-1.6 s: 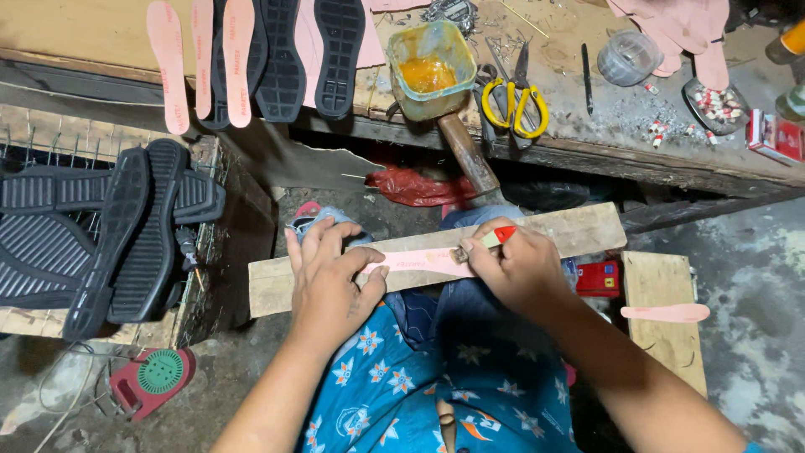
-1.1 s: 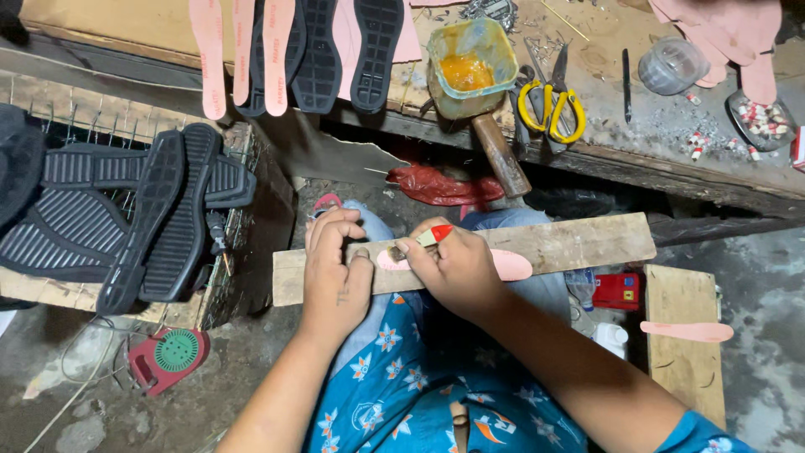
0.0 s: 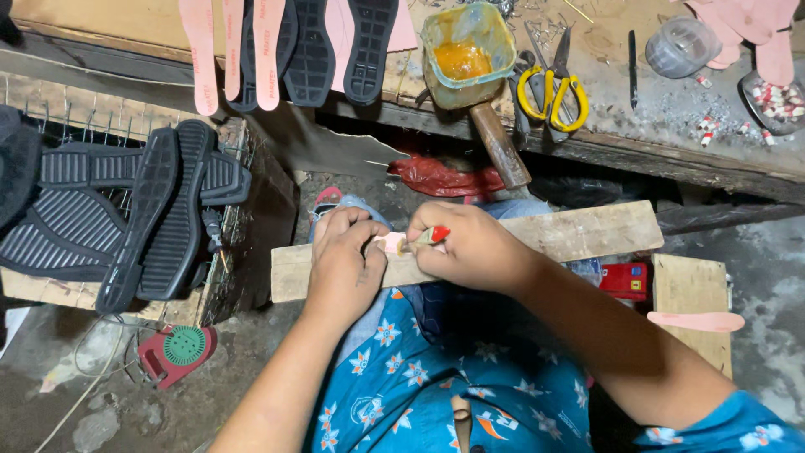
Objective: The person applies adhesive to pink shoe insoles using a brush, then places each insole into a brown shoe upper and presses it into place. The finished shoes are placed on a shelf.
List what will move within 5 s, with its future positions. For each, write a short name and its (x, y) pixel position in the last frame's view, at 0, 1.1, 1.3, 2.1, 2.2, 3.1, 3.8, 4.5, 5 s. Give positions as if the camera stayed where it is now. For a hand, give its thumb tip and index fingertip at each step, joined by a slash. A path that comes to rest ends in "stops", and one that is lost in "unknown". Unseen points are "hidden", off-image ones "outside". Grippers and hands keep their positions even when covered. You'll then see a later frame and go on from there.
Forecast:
pink insole: (395, 244) (415, 287) (418, 286) (423, 286) (421, 289) (419, 290) (135, 40) (146, 44) (146, 44)
glue brush with red-tipped handle: (424, 239) (510, 270) (462, 308) (511, 274) (540, 238) (540, 245) (591, 243) (585, 139) (480, 35)
left hand: (374, 248)/(381, 231) (351, 326)/(354, 327) (356, 329)/(362, 329) (359, 336)/(364, 338) (360, 337)/(366, 339) (359, 337)/(366, 338) (139, 79)/(134, 79) (154, 88)/(81, 72) (386, 252)/(373, 220)
right hand: (419, 255)/(418, 240) (495, 281)/(497, 263) (449, 318)/(450, 296) (498, 277)/(502, 265) (515, 244)/(518, 237) (525, 246)/(531, 244) (595, 236)/(576, 236) (604, 135)/(604, 120) (510, 19)/(521, 22)

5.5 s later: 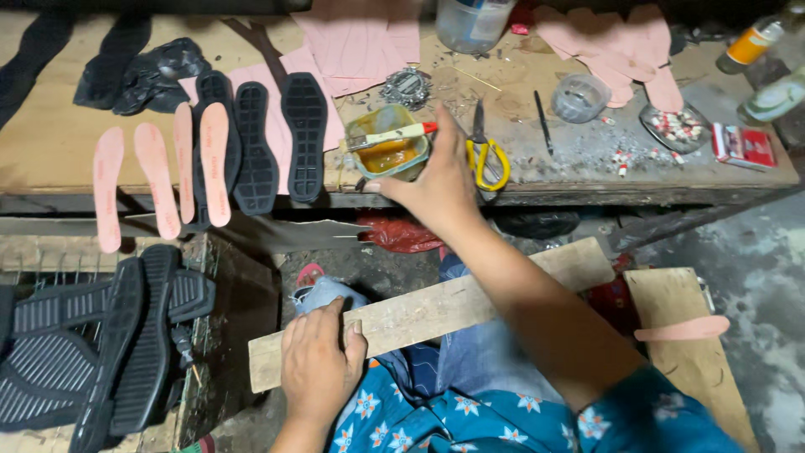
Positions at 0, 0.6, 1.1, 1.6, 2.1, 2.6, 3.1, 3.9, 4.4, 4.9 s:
glue brush with red-tipped handle: (392, 135) (497, 74) (683, 31) (652, 45) stops
plastic glue tub: (387, 147) (488, 93) (666, 51) (638, 63) stops
long wooden plank: (431, 313) (435, 314) (436, 324) (435, 317) (508, 325) outside (618, 258) (617, 244) (599, 241) (599, 241)
left hand: (355, 328)/(339, 297) (354, 328)/(337, 298) (349, 334)/(335, 306) (384, 363)/(351, 299) (414, 362)/(405, 298) (477, 320)/(467, 262) (344, 297)/(323, 265) (351, 287)/(333, 261) (359, 291)/(340, 270) (360, 294)/(336, 269)
right hand: (376, 185)/(447, 104) (476, 116)/(550, 68) (653, 48)/(757, 6) (677, 71)/(737, 54) (752, 321)/(710, 287) outside (628, 238)/(648, 195) (650, 210)/(677, 169) outside outside

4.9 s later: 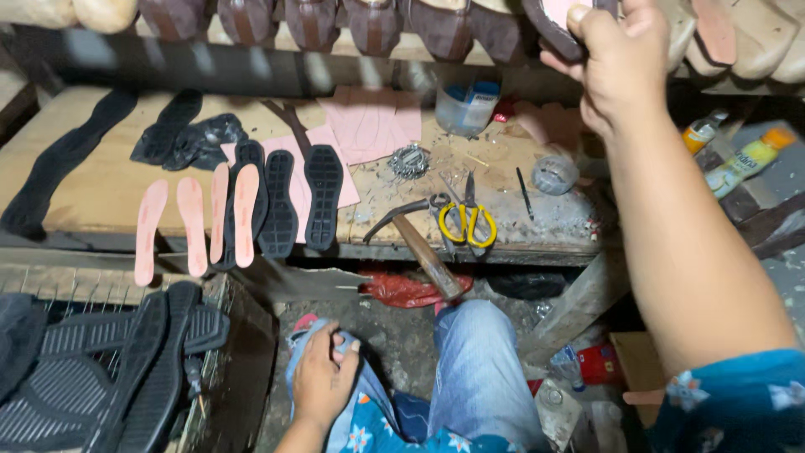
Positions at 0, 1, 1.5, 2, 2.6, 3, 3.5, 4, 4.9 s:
pink insole: (194, 226) (194, 226) (194, 226) (194, 226) (189, 225) (191, 224) (267, 265) (380, 325) (400, 310)
brown strap shoe on wooden last: (570, 21) (405, 369) (400, 372) (391, 377) (393, 370) (393, 368) (395, 369) (398, 371) (394, 362)
left hand: (358, 342)/(337, 318) (411, 377)/(395, 334) (314, 360)/(300, 343) (295, 346)/(295, 344) (214, 269)/(190, 256) (206, 261)/(192, 252) (226, 324)/(228, 307) (294, 351)/(307, 351) (306, 380)/(316, 363)
right hand: (573, 13)/outside (459, 361)/(441, 330) (457, 361)/(443, 330) (435, 361)/(430, 331) (436, 354)/(429, 326) (436, 350)/(429, 325) (438, 355)/(437, 323) (457, 354)/(460, 320) (471, 322)/(467, 321)

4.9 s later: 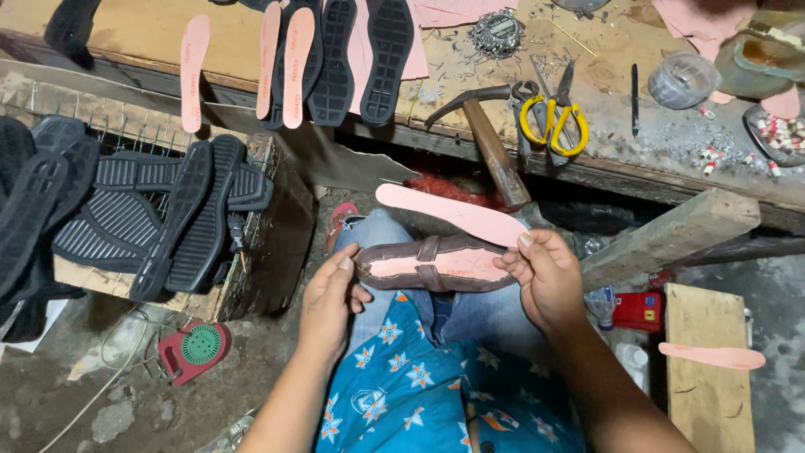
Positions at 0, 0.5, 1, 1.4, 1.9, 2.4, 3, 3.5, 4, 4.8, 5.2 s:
pink insole: (453, 213) (450, 258) (447, 260) (445, 265) (444, 269) (444, 269) (444, 278) (431, 282) (451, 268) (444, 253) (442, 249)
wooden-handled cobbler hammer: (491, 147) (491, 147) (491, 147) (491, 147) (491, 147) (491, 147) (491, 147) (491, 147) (491, 147) (504, 256) (497, 288)
left hand: (345, 262)/(357, 249) (400, 286)/(370, 242) (388, 279)/(368, 243) (381, 273)/(369, 244) (380, 276)/(368, 245) (381, 277)/(372, 248) (385, 286)/(375, 249) (422, 287)/(371, 254) (397, 271)/(384, 246) (392, 249)/(385, 236) (395, 248)/(388, 237)
right hand: (528, 241)/(523, 239) (534, 256)/(530, 254) (528, 260)/(523, 256) (523, 264)/(520, 263) (517, 268)/(519, 274) (517, 271)/(531, 275) (504, 280)/(507, 251) (440, 288)/(462, 230) (498, 256)/(497, 211) (502, 299)/(498, 271) (498, 320)/(514, 304)

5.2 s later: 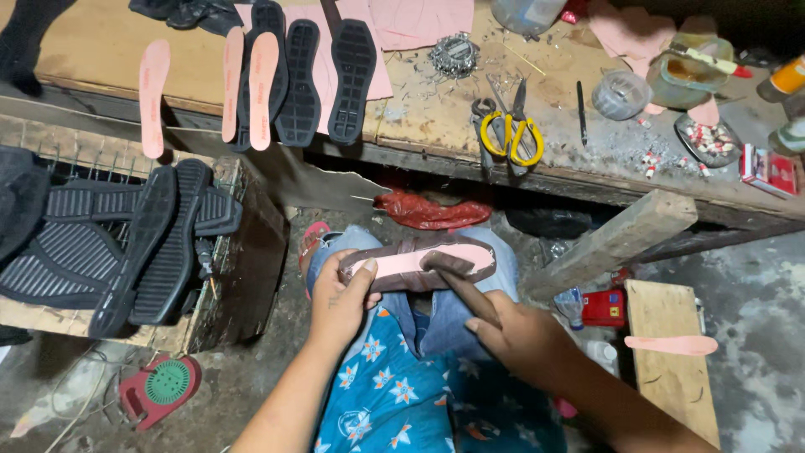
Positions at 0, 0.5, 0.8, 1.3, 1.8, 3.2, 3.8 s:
pink insole: (415, 262) (414, 261) (407, 261) (428, 257) (423, 259) (437, 255) (437, 256)
wooden-handled cobbler hammer: (470, 296) (470, 294) (451, 292) (415, 295) (409, 288) (553, 302) (537, 297)
left hand: (369, 263)/(361, 254) (368, 263)/(360, 253) (370, 261)/(362, 252) (378, 276)/(357, 248) (377, 272)/(362, 242) (423, 303)/(444, 229) (419, 300)/(445, 227)
right hand: (474, 326)/(488, 310) (465, 331)/(464, 315) (448, 327)/(450, 313) (413, 318)/(429, 315) (415, 321)/(429, 310) (541, 317)/(566, 278) (531, 315)/(547, 274)

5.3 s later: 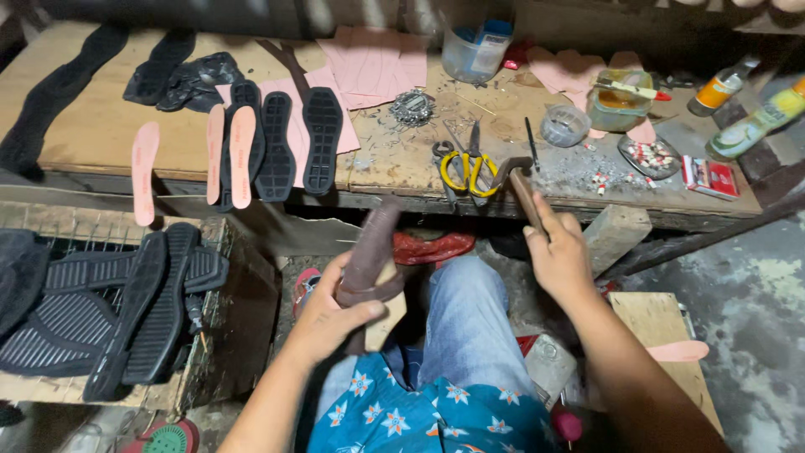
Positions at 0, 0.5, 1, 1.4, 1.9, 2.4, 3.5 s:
brown strap shoe on wooden last: (374, 277) (345, 307) (354, 279) (375, 253) (406, 259) stops
wooden-handled cobbler hammer: (526, 201) (505, 175) (517, 183) stops
left hand: (384, 309)/(368, 254) (316, 304)/(373, 292) (312, 272)/(366, 258) (336, 248)/(381, 235) (337, 274)/(330, 289) (331, 271)/(327, 277) (324, 267)/(326, 285)
right hand: (526, 230)/(535, 191) (505, 192)/(510, 160) (430, 336)/(422, 277) (410, 326)/(407, 269) (457, 289)/(434, 289) (456, 283)/(435, 286) (456, 282)/(434, 280)

